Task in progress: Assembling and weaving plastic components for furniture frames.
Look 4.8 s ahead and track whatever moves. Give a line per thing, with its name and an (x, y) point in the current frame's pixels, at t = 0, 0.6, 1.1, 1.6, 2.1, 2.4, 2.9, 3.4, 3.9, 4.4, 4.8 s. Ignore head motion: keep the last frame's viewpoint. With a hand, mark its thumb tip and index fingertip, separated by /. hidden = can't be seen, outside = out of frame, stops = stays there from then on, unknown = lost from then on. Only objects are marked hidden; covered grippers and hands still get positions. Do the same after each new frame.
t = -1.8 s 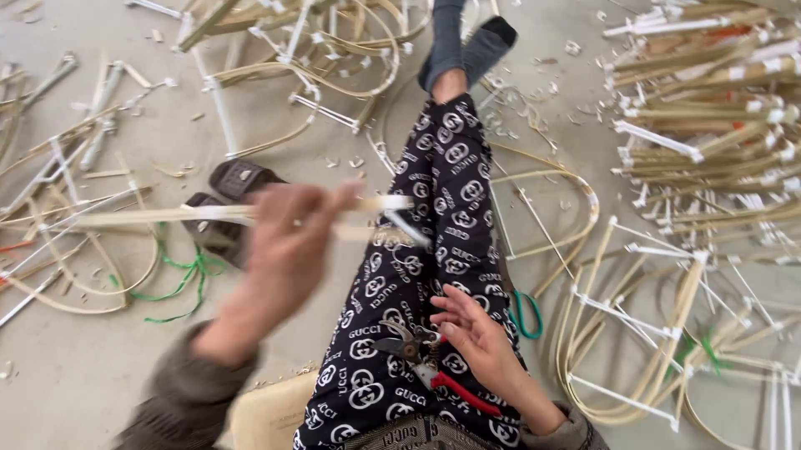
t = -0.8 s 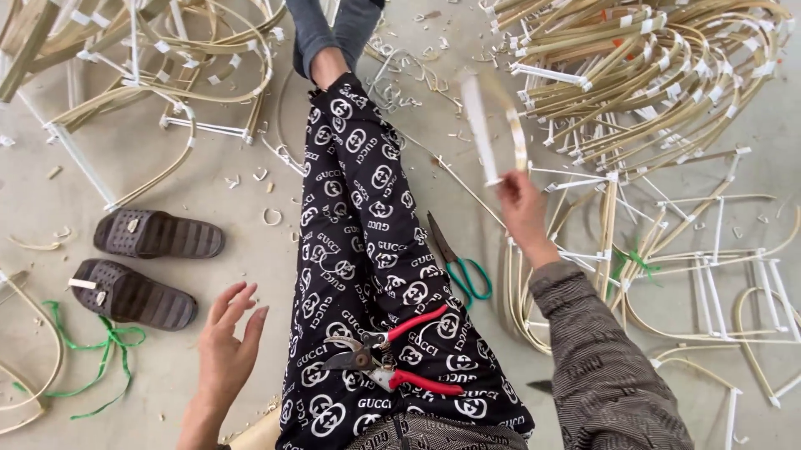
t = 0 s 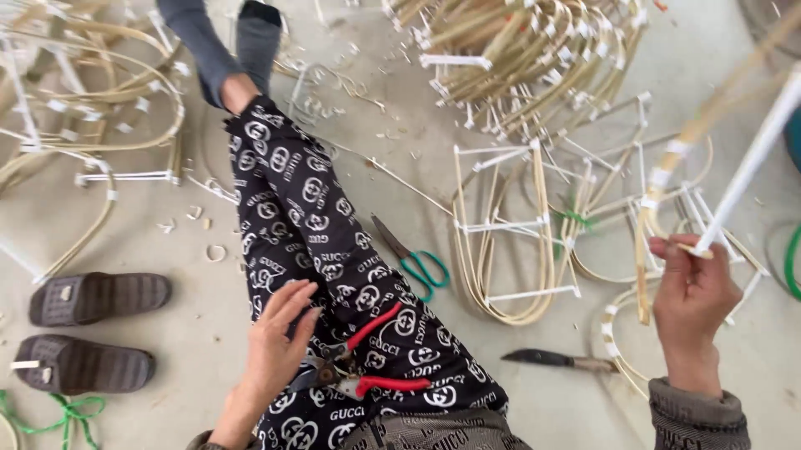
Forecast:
short taped arch frame with white crossbar: (713, 175) (477, 39) (506, 53) outside outside (677, 27) (677, 27) (677, 27) hidden hidden hidden
long U-shaped frame with white crossbars: (503, 235) (503, 235) (503, 235) (503, 235) (503, 235) (503, 235) (494, 214) (417, 264) (313, 247) (287, 243) (301, 252)
left hand: (313, 310)/(310, 283) (335, 323)/(335, 302) (336, 322)/(339, 300) (330, 316)/(330, 296) (322, 319)/(322, 302) (328, 323)/(327, 305) (314, 333)/(314, 308) (316, 313)/(310, 254) (220, 330)/(202, 302) (205, 354)/(200, 329) (229, 354)/(213, 334)
right hand: (672, 241)/(671, 244) (509, 122)/(499, 116) (554, 97)/(537, 95) (547, 107)/(546, 96) outside (571, 139)/(574, 122) (534, 192)/(534, 185) (422, 198)/(405, 182) (431, 292)/(433, 284) (462, 293)/(465, 282) (556, 362)/(564, 333)

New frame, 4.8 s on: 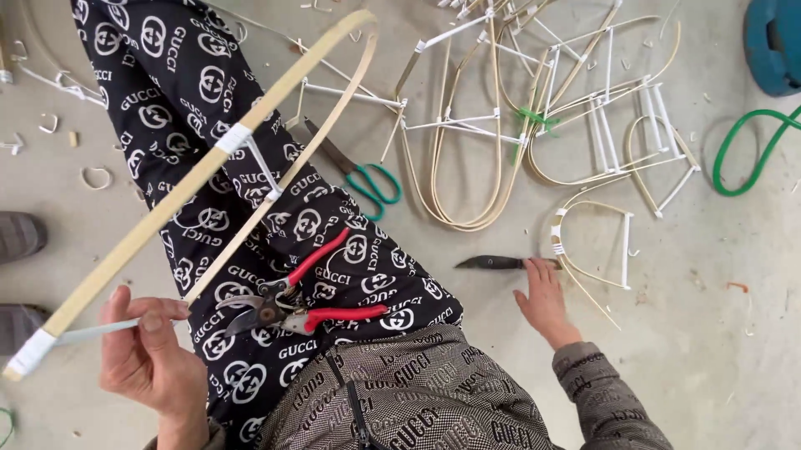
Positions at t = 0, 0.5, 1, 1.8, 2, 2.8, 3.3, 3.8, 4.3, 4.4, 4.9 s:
long U-shaped frame with white crossbars: (232, 188) (245, 176) (200, 170) (303, 149) (351, 168) (288, 253) (218, 289) (182, 171) (264, 197) (270, 203) (325, 218)
red-handled pruning shears: (298, 304) (305, 304) (339, 268) (333, 253) (332, 255) (312, 270) (326, 246) (340, 280) (347, 286) (352, 288) (398, 274)
left hand: (149, 315)/(123, 294) (193, 306)/(147, 277) (110, 355)/(35, 352) (241, 289)/(256, 268) (241, 286)/(256, 266) (191, 364)/(156, 318) outside/(274, 382) (186, 356)/(203, 321) (260, 340)/(280, 313) (259, 350)/(279, 315) (294, 357)/(316, 315)
right hand: (518, 289)/(527, 261) (348, 332)/(316, 283) (350, 300)/(317, 263) (311, 298)/(303, 268) (313, 288)/(312, 275) (288, 318)/(260, 294) (311, 288)/(299, 271) (320, 330)/(297, 290) (319, 325)/(286, 274) (329, 326)/(300, 281) (375, 310)/(363, 274)

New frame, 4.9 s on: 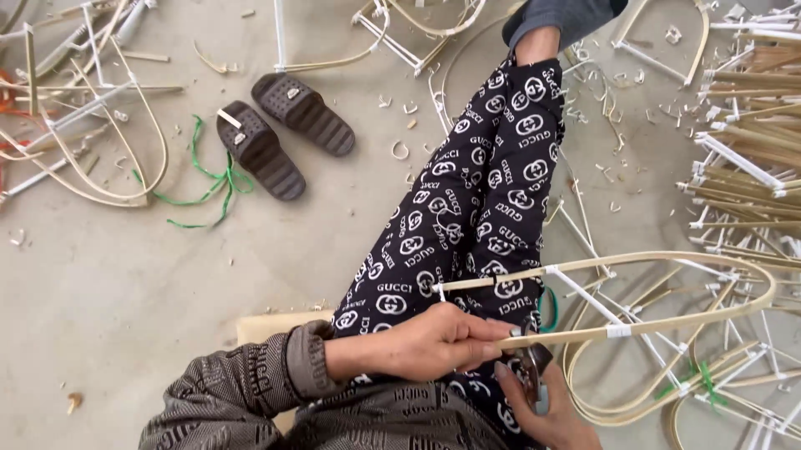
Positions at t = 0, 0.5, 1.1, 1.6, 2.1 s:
long U-shaped frame with white crossbars: (601, 297) (611, 212) (467, 41) (467, 41) (417, 46)
red-handled pruning shears: (528, 373) (529, 310) (468, 361) (473, 347) hidden
white crossbar offcut with strip stubs: hidden (450, 256) (336, 177) (493, 198) (590, 205)
left hand: (493, 359)/(521, 347) (484, 306)/(510, 299) (232, 141)/(258, 125) (398, 146)/(411, 128) (405, 123)/(423, 106)
right hand: (503, 382)/(513, 347) (505, 310)/(510, 291) (470, 385)/(473, 311) (552, 223)/(534, 221) (615, 258)/(597, 249)

